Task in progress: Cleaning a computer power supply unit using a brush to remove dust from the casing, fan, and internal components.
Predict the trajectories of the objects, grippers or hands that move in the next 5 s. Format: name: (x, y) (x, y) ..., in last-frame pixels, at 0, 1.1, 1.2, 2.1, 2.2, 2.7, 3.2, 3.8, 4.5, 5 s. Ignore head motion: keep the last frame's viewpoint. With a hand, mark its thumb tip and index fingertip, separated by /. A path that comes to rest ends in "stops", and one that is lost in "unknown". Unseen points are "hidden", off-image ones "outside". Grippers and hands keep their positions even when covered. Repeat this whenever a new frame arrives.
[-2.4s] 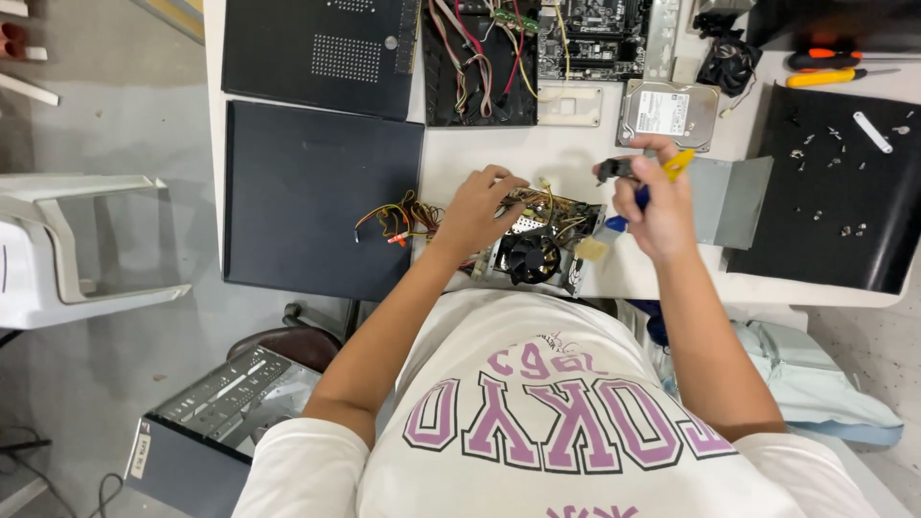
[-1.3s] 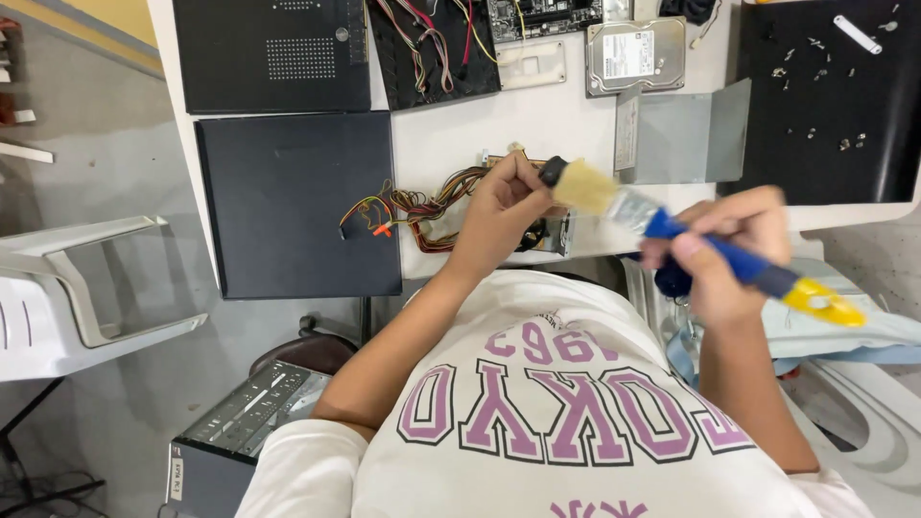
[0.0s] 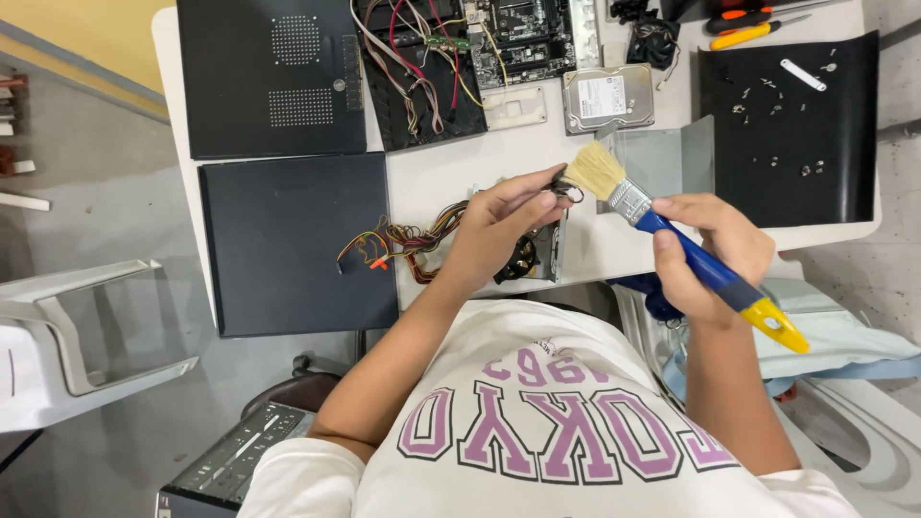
blue and yellow paintbrush: (681, 249) (578, 261) (571, 254) (663, 245) (654, 260) (654, 227) (669, 224) (688, 244) (714, 262) (718, 210)
small black plastic cable grommet: (564, 186) (426, 197) (425, 200) (485, 186) (480, 183) (458, 197) (484, 205) (492, 195) (511, 195) (517, 199)
left hand: (551, 200)/(561, 168) (435, 214)/(422, 190) (435, 215)/(426, 193) (473, 207)/(477, 197) (480, 209)/(468, 205) (490, 193)/(468, 202) (477, 207)/(488, 195) (491, 208)/(488, 174) (519, 215)/(509, 171) (517, 218)/(515, 180)
right hand: (661, 226)/(665, 213) (566, 261)/(554, 239) (554, 250)/(541, 233) (644, 227)/(642, 203) (631, 249)/(624, 227) (654, 230)/(667, 199) (663, 224)/(661, 191) (691, 238)/(693, 210) (705, 250)/(711, 223) (743, 183)/(731, 187)

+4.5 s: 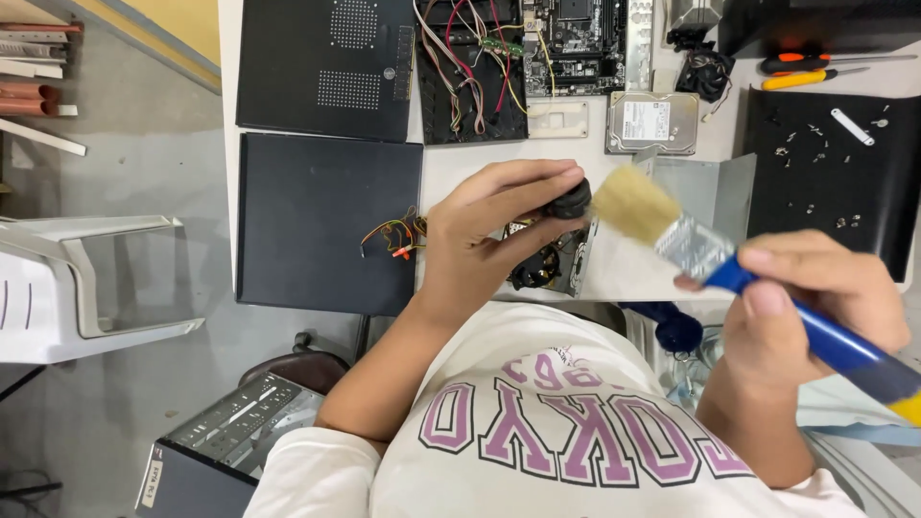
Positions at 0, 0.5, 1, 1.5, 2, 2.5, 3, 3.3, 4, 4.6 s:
blue and yellow paintbrush: (764, 295) (772, 244) (744, 237) (727, 241) (747, 224) (719, 190) (726, 225) (727, 204) (802, 243) (773, 222)
small black plastic cable grommet: (570, 200) (575, 204) (560, 203) (537, 213) (551, 178) (538, 186) (537, 203) (562, 203) (573, 190) (571, 192)
left hand: (573, 221)/(574, 176) (569, 224)/(579, 185) (560, 217)/(568, 181) (552, 212)/(555, 177) (555, 198)/(558, 157) (547, 203)/(539, 175) (542, 225)/(529, 192) (558, 225)/(544, 184) (564, 202)/(579, 157) (575, 209)/(585, 171)
right hand: (758, 281)/(765, 256) (805, 221)/(788, 223) (759, 195)/(730, 205) (744, 199)/(718, 208) (795, 198)/(757, 204) (734, 146)/(722, 183) (784, 176)/(735, 204) (748, 161)/(730, 194) (865, 228)/(821, 221) (826, 192)/(773, 209)

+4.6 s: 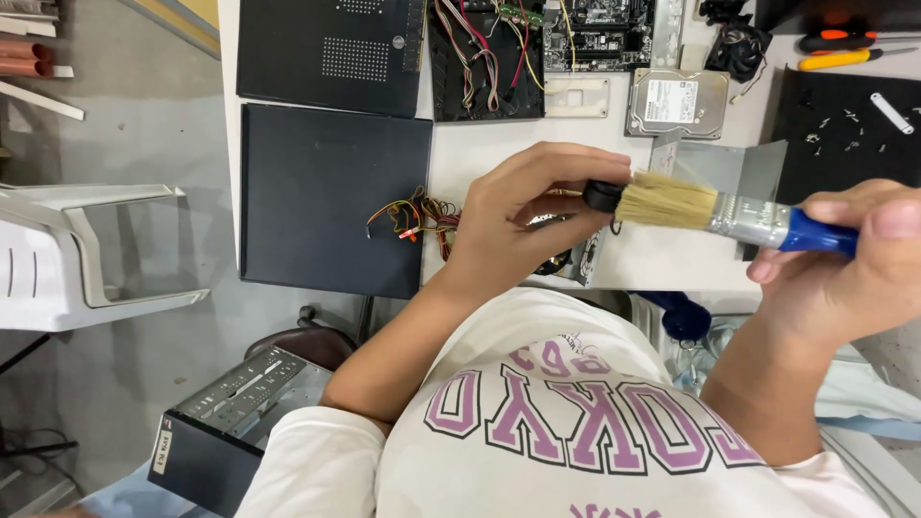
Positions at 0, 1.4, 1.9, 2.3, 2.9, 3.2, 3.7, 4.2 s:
blue and yellow paintbrush: (820, 235) (780, 210) (721, 227) (875, 90) (814, 271) (832, 263) (823, 298) (843, 220)
small black plastic cable grommet: (604, 197) (567, 206) (607, 237) (610, 239) (615, 233) (608, 242) (599, 218) (614, 189)
left hand: (607, 215)/(623, 176) (570, 237)/(545, 214) (609, 281)/(599, 232) (621, 267)/(603, 231) (628, 275)/(619, 218) (625, 281)/(615, 227) (602, 239)/(597, 198) (598, 198)/(601, 188)
right hand: (886, 206)/(821, 219) (797, 174)/(778, 195) (627, 244)/(721, 223) outside/(864, 219) (806, 286)/(782, 260) (820, 260)/(794, 243) (904, 355)/(814, 304) (885, 233)/(827, 213)

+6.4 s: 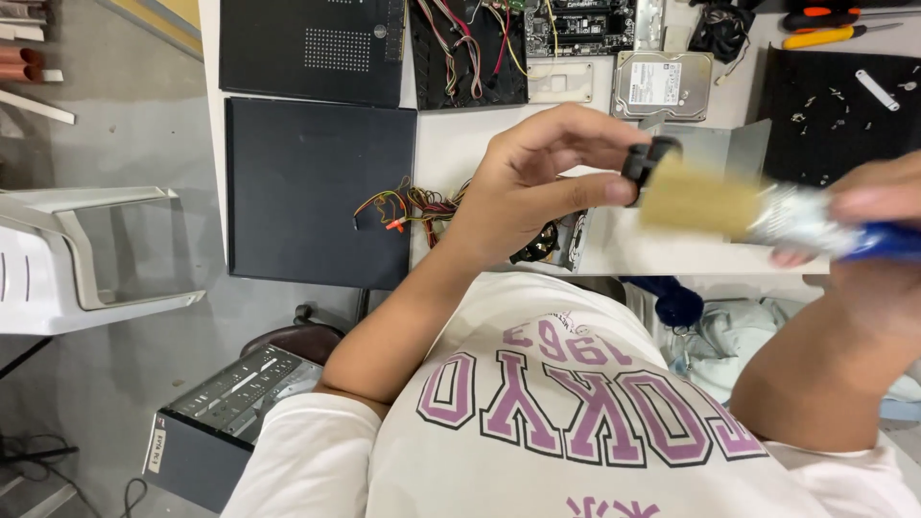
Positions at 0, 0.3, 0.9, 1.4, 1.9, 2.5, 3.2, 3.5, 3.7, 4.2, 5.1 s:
blue and yellow paintbrush: (863, 240) (833, 201) (822, 185) (737, 174) (718, 199) (741, 163) (740, 168) (730, 139) (684, 162) (698, 172) (809, 217)
small black plastic cable grommet: (649, 163) (617, 163) (603, 180) (569, 130) (555, 145) (564, 157) (559, 144) (599, 148) (610, 144) (629, 162) (600, 127)
left hand: (627, 193)/(638, 145) (600, 191)/(605, 154) (577, 187)/(593, 162) (552, 156)/(564, 117) (543, 155)/(565, 129) (543, 153)/(557, 128) (543, 156)/(561, 136) (575, 155)/(591, 125) (580, 152)/(585, 116) (600, 159)/(611, 155) (585, 155)/(587, 104)
right hand: (917, 212)/(835, 185) (883, 191)/(819, 157) (864, 160)/(785, 164) (736, 131)/(702, 143) (667, 150)/(644, 165) (697, 115)/(667, 126) (689, 121)/(662, 130) (681, 137)/(692, 131) (618, 159)/(662, 163) (638, 166)/(676, 191) (802, 212)/(777, 179)

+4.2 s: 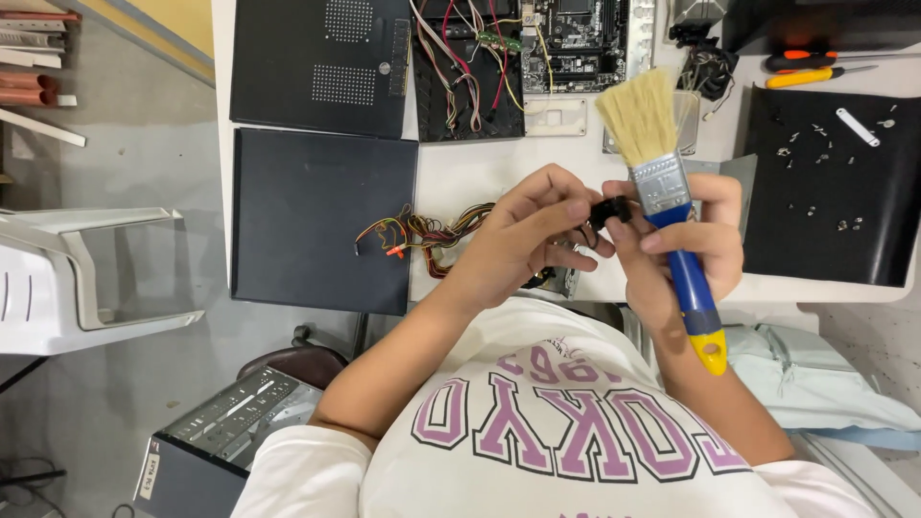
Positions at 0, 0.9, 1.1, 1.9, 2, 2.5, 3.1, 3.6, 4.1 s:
blue and yellow paintbrush: (673, 223) (776, 267) (719, 263) (742, 242) (705, 270) (697, 238) (692, 258) (721, 253) (717, 274)
small black plastic cable grommet: (610, 211) (584, 178) (561, 182) (551, 178) (550, 181) (550, 183) (544, 192) (551, 189) (571, 189)
left hand: (583, 208)/(595, 203) (569, 204)/(572, 156) (562, 213)/(558, 166) (552, 207)/(537, 172) (555, 216)/(543, 169) (547, 212)/(542, 174) (543, 223)/(541, 179) (555, 221)/(554, 174) (569, 224)/(569, 177)
right hand: (619, 215)/(654, 240) (769, 262)/(747, 230) (699, 250)/(690, 222) (737, 242)/(717, 210) (685, 237)/(667, 222) (662, 215)/(647, 201) (655, 230)/(641, 214) (687, 227)/(668, 210) (682, 247)/(667, 224)

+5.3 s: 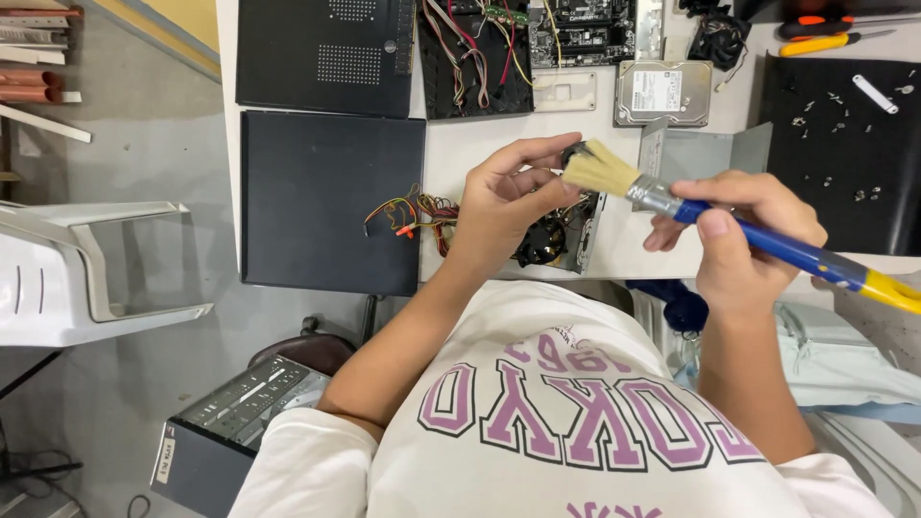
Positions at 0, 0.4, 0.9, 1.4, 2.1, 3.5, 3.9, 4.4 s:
blue and yellow paintbrush: (734, 229) (745, 208) (753, 222) (824, 236) (764, 247) (772, 250) (770, 279) (682, 209)
small black plastic cable grommet: (574, 155) (578, 166) (596, 177) (622, 168) (596, 171) (581, 166) (602, 171) (599, 196)
left hand: (576, 190)/(576, 143) (574, 193)/(574, 150) (592, 201)/(594, 161) (619, 193)/(618, 153) (590, 195)/(593, 157) (576, 189)/(580, 148) (584, 195)/(596, 151) (597, 209)/(593, 189)
right hand: (700, 203)/(684, 182) (718, 185)/(697, 177) (723, 190)/(704, 186) (811, 218)/(781, 197) (733, 217)/(713, 199) (735, 221)/(708, 200) (746, 243)/(720, 221) (649, 215)/(640, 184)

